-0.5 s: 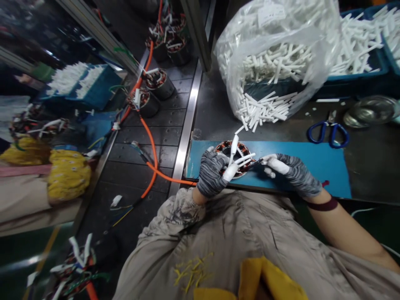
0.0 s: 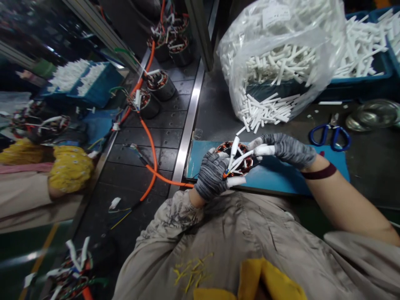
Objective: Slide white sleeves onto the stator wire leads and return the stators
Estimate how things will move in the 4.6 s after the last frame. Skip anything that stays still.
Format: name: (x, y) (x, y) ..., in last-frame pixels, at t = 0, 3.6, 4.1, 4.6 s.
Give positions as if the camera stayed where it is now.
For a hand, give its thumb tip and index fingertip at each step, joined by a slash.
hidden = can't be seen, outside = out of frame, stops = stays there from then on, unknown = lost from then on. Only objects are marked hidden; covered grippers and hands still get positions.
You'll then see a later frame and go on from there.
copper-wound stator with orange cable: (234, 159) (100, 221) stops
copper-wound stator with orange cable: (161, 85) hidden hidden (199, 149)

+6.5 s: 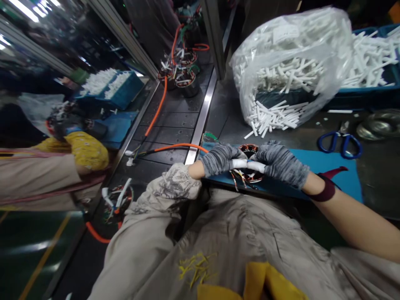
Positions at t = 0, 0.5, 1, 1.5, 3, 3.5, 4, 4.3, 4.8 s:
copper-wound stator with orange cable: (248, 165) (258, 167) (245, 157) (242, 153) stops
white insulating sleeve: hidden hidden hidden (286, 148) (268, 153) (269, 152) (269, 151) (269, 151) (265, 150)
white insulating sleeve: hidden hidden hidden hidden (296, 138) (279, 173) (264, 169) (261, 170) (266, 167)
left hand: (246, 163)/(243, 162) (265, 167)/(263, 153) (250, 175)/(242, 161) (233, 172)/(242, 166) (245, 173)/(253, 165) (246, 173)/(252, 165) (242, 170)/(251, 164) (239, 172)/(251, 165) (237, 176)/(238, 166)
right hand: (245, 164)/(253, 168) (274, 166)/(273, 160) (273, 136)/(275, 133) (296, 148)/(292, 141) (295, 140)/(297, 138) (273, 172)/(271, 168) (263, 167)/(254, 176) (263, 155)/(254, 177) (295, 166)/(289, 165)

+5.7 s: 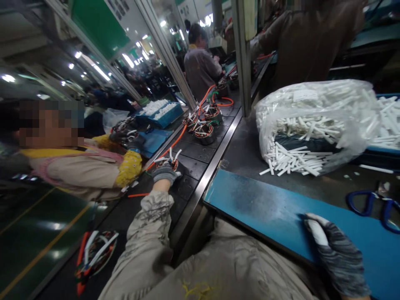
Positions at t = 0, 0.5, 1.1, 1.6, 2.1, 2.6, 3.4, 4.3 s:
copper-wound stator with orange cable: (166, 168) (170, 187) stops
copper-wound stator with orange cable: (204, 133) (201, 132) (220, 180) (254, 200) (252, 206) (252, 207) (258, 207) (252, 197)
white insulating sleeve: (177, 155) (177, 185) stops
left hand: (186, 168)/(171, 160) (221, 139)/(212, 136) (236, 191)/(227, 181) (241, 180)/(250, 174) (242, 198)/(246, 181) (254, 203)/(254, 198) (270, 211)/(260, 203) (253, 217)/(251, 197)
right hand: (311, 223)/(307, 217) (308, 222)/(306, 216) (308, 221)/(305, 214) (270, 220)/(261, 207) (271, 204)/(261, 192) (258, 208)/(255, 200) (276, 211)/(276, 205) (269, 176)/(269, 174)

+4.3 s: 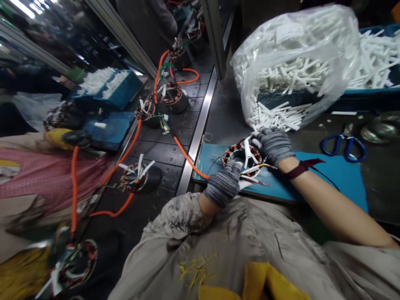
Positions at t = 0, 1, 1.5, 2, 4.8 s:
copper-wound stator with orange cable: (242, 163) (245, 159) (246, 158) (245, 162) (115, 197)
white insulating sleeve: hidden (263, 167) (271, 162) (271, 162) hidden
white insulating sleeve: hidden hidden (274, 134) (292, 133) hidden
left hand: (244, 181)/(239, 164) (238, 179)/(249, 167) (241, 177)/(248, 165) (240, 177)/(252, 171) (153, 177)/(143, 172)
right hand: (254, 140)/(254, 138) (271, 165)/(261, 162) (265, 140)/(259, 143) (283, 142)/(283, 137) (286, 175)/(279, 165)

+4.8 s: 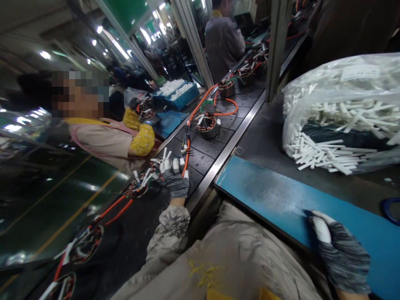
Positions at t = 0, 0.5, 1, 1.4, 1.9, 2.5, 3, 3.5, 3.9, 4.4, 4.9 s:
copper-wound stator with orange cable: (165, 172) (158, 189) stops
copper-wound stator with orange cable: (208, 126) (212, 139) (217, 154) (263, 185) (267, 191) (272, 193) (268, 194) stops
right hand: (317, 220)/(310, 206) (313, 219)/(310, 211) (310, 219)/(308, 211) (266, 201)/(259, 189) (289, 184)/(277, 177) (290, 189)/(285, 189) (267, 192)/(263, 192) (274, 195)/(271, 195) (267, 195)/(272, 199) (285, 201)/(282, 196) (286, 213)/(291, 204)

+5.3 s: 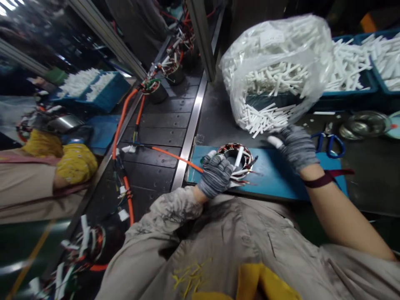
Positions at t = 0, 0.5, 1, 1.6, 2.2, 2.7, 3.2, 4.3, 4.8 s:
copper-wound stator with orange cable: (236, 163) (236, 158) (237, 156) (237, 156) (237, 157) (236, 157) (236, 157) (123, 205) (85, 227)
white insulating sleeve: hidden (284, 127) (281, 155) (253, 156) (263, 154) (262, 155) (263, 154) (125, 196) hidden
white insulating sleeve: hidden hidden hidden hidden (282, 138) (271, 166) (255, 172) hidden hidden
left hand: (237, 174)/(232, 168) (228, 173)/(231, 161) (234, 173)/(239, 162) (238, 173)/(241, 163) (235, 172)/(247, 168) (238, 172)/(248, 167) (239, 175)/(246, 164) (133, 209)/(123, 209) unknown
right hand: (267, 142)/(268, 138) (278, 132)/(276, 129) (280, 157)/(278, 152) (252, 161)/(243, 159) (278, 145)/(286, 137) (272, 169)/(267, 164) (259, 160)/(250, 181) (271, 169)/(267, 168) (273, 168)/(267, 166)

